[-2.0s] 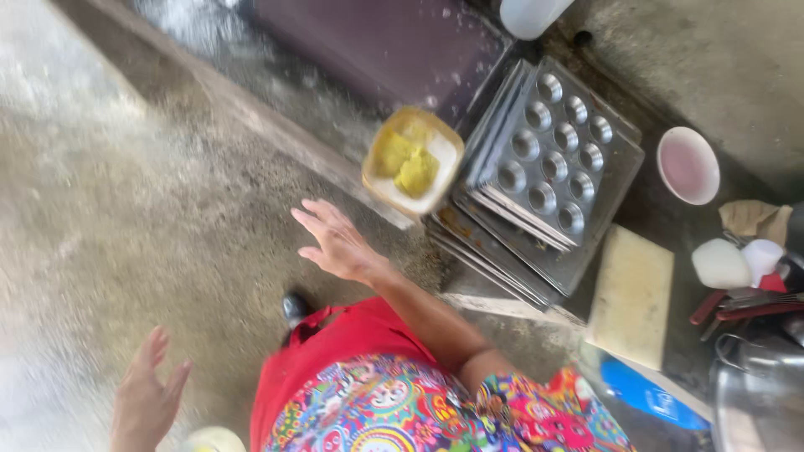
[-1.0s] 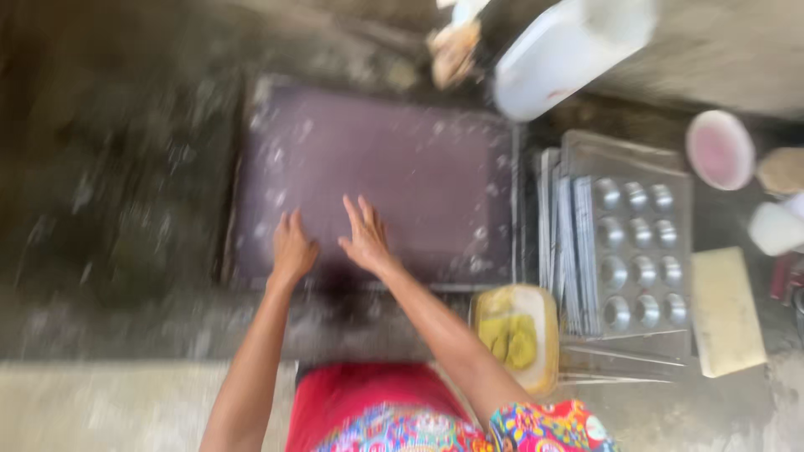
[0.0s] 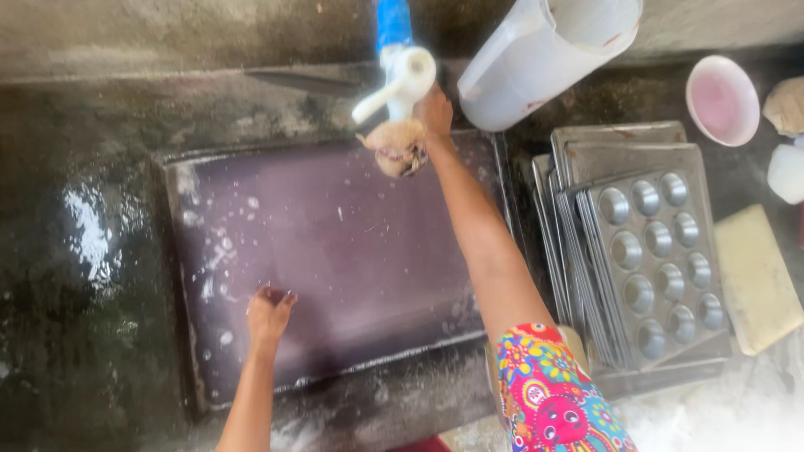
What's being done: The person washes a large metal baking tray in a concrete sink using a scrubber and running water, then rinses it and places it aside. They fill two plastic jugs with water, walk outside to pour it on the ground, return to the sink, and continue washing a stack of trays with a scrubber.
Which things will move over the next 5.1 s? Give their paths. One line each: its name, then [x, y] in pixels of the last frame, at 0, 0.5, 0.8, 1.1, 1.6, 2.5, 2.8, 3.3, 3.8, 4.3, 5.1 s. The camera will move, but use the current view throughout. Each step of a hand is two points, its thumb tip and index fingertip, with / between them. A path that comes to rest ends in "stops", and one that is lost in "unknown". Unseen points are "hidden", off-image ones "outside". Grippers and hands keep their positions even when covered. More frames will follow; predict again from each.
small clear plastic measuring jug: [580, 23] [580, 23] [580, 23] [574, 17] [579, 5] [256, 309] [206, 344] [222, 317] [207, 331] [155, 395] outside
left hand: [292, 295]/[272, 289] [303, 287]/[283, 287] [304, 281]/[276, 260] [271, 309]/[224, 302] [260, 307]/[224, 322] [226, 328]/[247, 300] [232, 364]/[178, 351] [254, 369]/[199, 353] [151, 304]/[92, 289] [208, 346]/[199, 322] outside
right hand: [414, 108]/[421, 96] [466, 211]/[461, 189] [578, 21]/[571, 1] [599, 35]/[569, 25] outside [324, 274]/[317, 280] [256, 298]/[254, 269] [255, 286]/[256, 277] [257, 293]/[263, 285] [257, 358]/[266, 356] outside

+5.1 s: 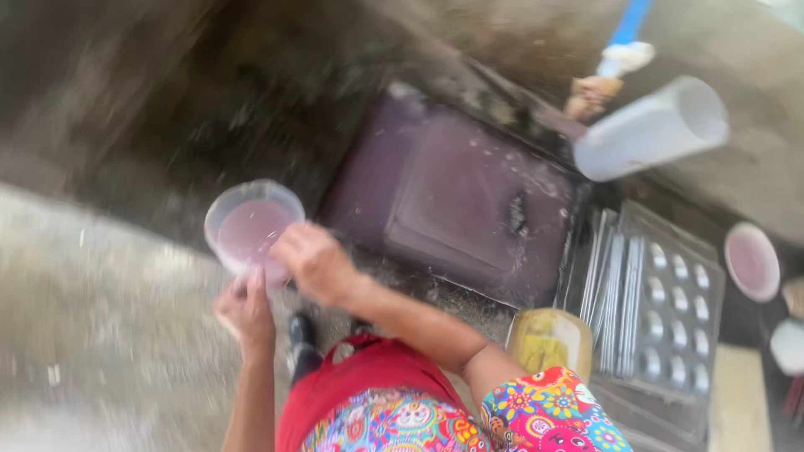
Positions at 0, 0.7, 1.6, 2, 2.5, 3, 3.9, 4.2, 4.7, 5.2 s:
small clear plastic measuring jug: [255, 231] [401, 216] [529, 230] [539, 220] [644, 237] [598, 231] [426, 117] [416, 159] [365, 192] [378, 180]
tall translucent plastic pitcher: [653, 131] [653, 131] [653, 131] [653, 131] [672, 130] [561, 167] [363, 143] [290, 141] [251, 132] [253, 130]
left hand: [258, 269]/[265, 280] [387, 257]/[384, 261] [461, 243]/[465, 220] [492, 192]/[491, 184] [639, 133]/[628, 105] [502, 191]/[505, 165] [331, 181]/[314, 155] [259, 190]/[243, 176] [243, 208]/[174, 188] [276, 237]/[241, 225]
right hand: [286, 265]/[282, 256] [394, 256]/[398, 255] [531, 265]/[533, 265] [542, 258]/[548, 256] [632, 273]/[645, 276] [607, 268]/[626, 266] [465, 120]/[436, 114] [454, 154]/[439, 154] [377, 183]/[384, 182] [382, 189]/[392, 189]

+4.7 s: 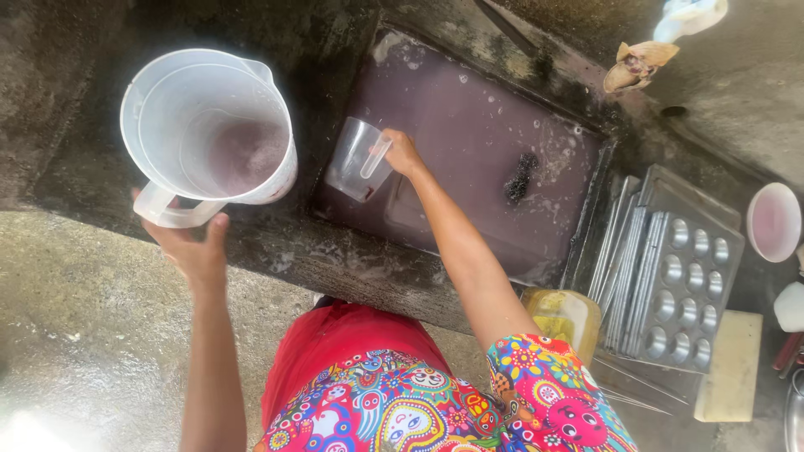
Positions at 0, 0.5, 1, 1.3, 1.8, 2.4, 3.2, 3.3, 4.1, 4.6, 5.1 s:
small clear plastic measuring jug: [358, 159] [372, 152] [356, 159] [279, 198] [230, 147] [367, 170] [368, 143] [374, 135] [262, 124] [309, 79] [379, 143]
left hand: [222, 212]/[137, 197] [265, 230]/[224, 219] [287, 214]/[277, 193] [281, 211]/[285, 202] [281, 192]/[278, 178] [355, 207]/[334, 164] [347, 184]/[355, 149] [350, 187]/[350, 154] [227, 161]/[227, 131] [277, 150]/[236, 110] [373, 181]/[362, 147]
right hand: [370, 149]/[378, 147] [377, 162]/[389, 162] [395, 178]/[409, 165] [317, 145]/[327, 136] [301, 82]/[274, 94] [384, 160]/[389, 161] [383, 146]/[390, 143] [386, 155]/[391, 151] [301, 153]/[267, 155] [258, 186]/[239, 158] [386, 141]/[395, 134]

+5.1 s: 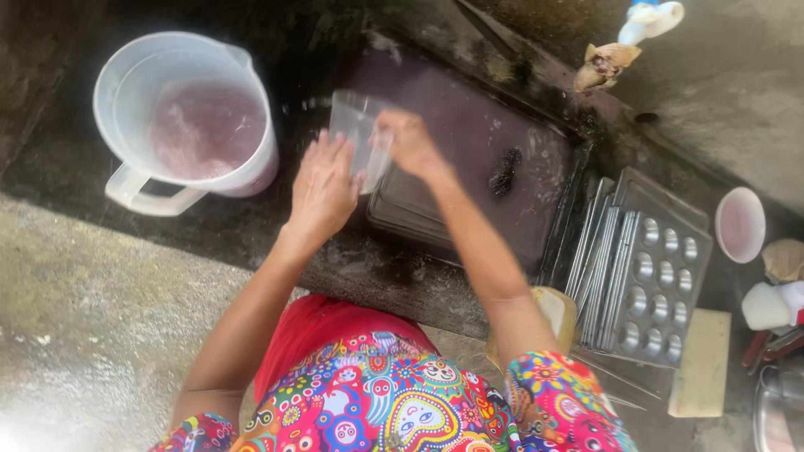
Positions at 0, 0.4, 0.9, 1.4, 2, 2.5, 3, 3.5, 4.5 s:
small clear plastic measuring jug: [362, 138] [341, 157] [359, 137] [334, 70] [309, 67] [328, 71] [340, 167] [344, 151] [255, 266]
left hand: [355, 174]/[344, 140] [346, 188]/[337, 150] [339, 183]/[327, 140] [285, 153]/[281, 110] [238, 135]/[229, 94] [216, 124]/[209, 92] [331, 189]/[334, 158] [346, 198]/[330, 172] [256, 305]/[265, 302]
right hand: [369, 136]/[378, 130] [351, 156]/[356, 151] [359, 154]/[369, 152] [363, 122]/[362, 110] [251, 138]/[255, 125] [302, 77]/[302, 74] [352, 161]/[352, 152] [361, 146]/[367, 143] [277, 277]/[265, 267]

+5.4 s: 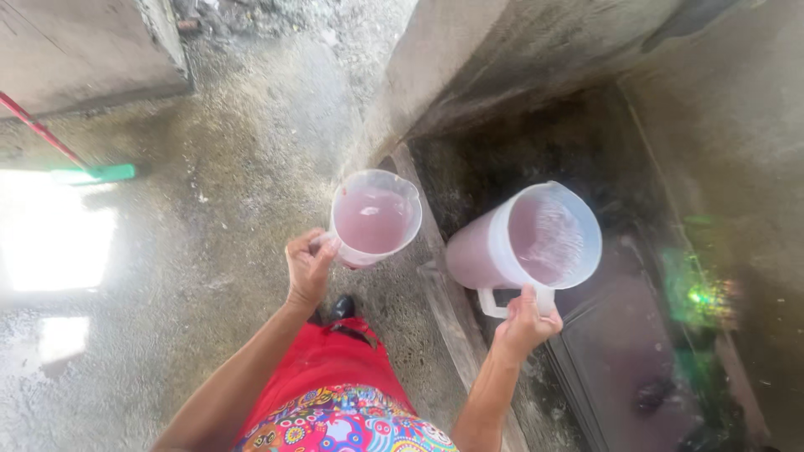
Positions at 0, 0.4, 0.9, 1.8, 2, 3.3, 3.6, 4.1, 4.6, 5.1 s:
small clear plastic measuring jug: [374, 218] [245, 120] outside outside outside outside outside outside outside outside
tall translucent plastic pitcher: [525, 244] [343, 141] outside outside outside outside outside outside [778, 51] [776, 73]
left hand: [333, 244]/[335, 251] [189, 148]/[189, 164] outside outside outside outside outside outside outside outside
right hand: [526, 285]/[527, 286] [374, 207]/[376, 210] [262, 4]/[267, 0] outside outside outside outside [766, 27]/[761, 27] [772, 69]/[765, 70] [774, 78]/[772, 86]

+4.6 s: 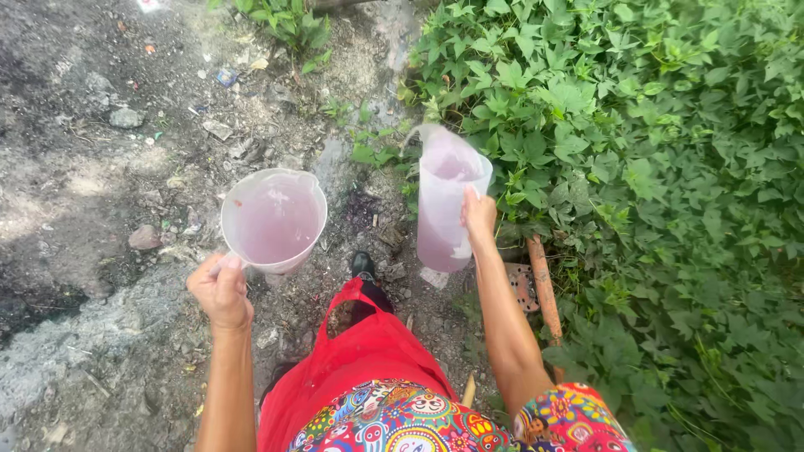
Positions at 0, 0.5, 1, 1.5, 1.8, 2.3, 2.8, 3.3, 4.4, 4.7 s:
small clear plastic measuring jug: [274, 221] [315, 161] [328, 153] [332, 155] [335, 156] [315, 154] [248, 104] [346, 205] outside outside
tall translucent plastic pitcher: [450, 208] [468, 159] [485, 150] [523, 103] [527, 88] [472, 177] [466, 187] [440, 300] outside outside
left hand: [233, 258]/[234, 277] [284, 189]/[285, 205] [302, 180]/[299, 198] [305, 180]/[303, 198] [309, 179]/[307, 196] [348, 142]/[322, 146] [305, 110]/[305, 110] [308, 197]/[297, 204] outside outside
right hand: [468, 188]/[464, 208] [463, 120]/[473, 121] [462, 118]/[469, 114] [462, 93]/[461, 91] [462, 90]/[461, 90] [469, 167]/[479, 163] [469, 199]/[479, 202] [453, 355]/[439, 358] outside outside

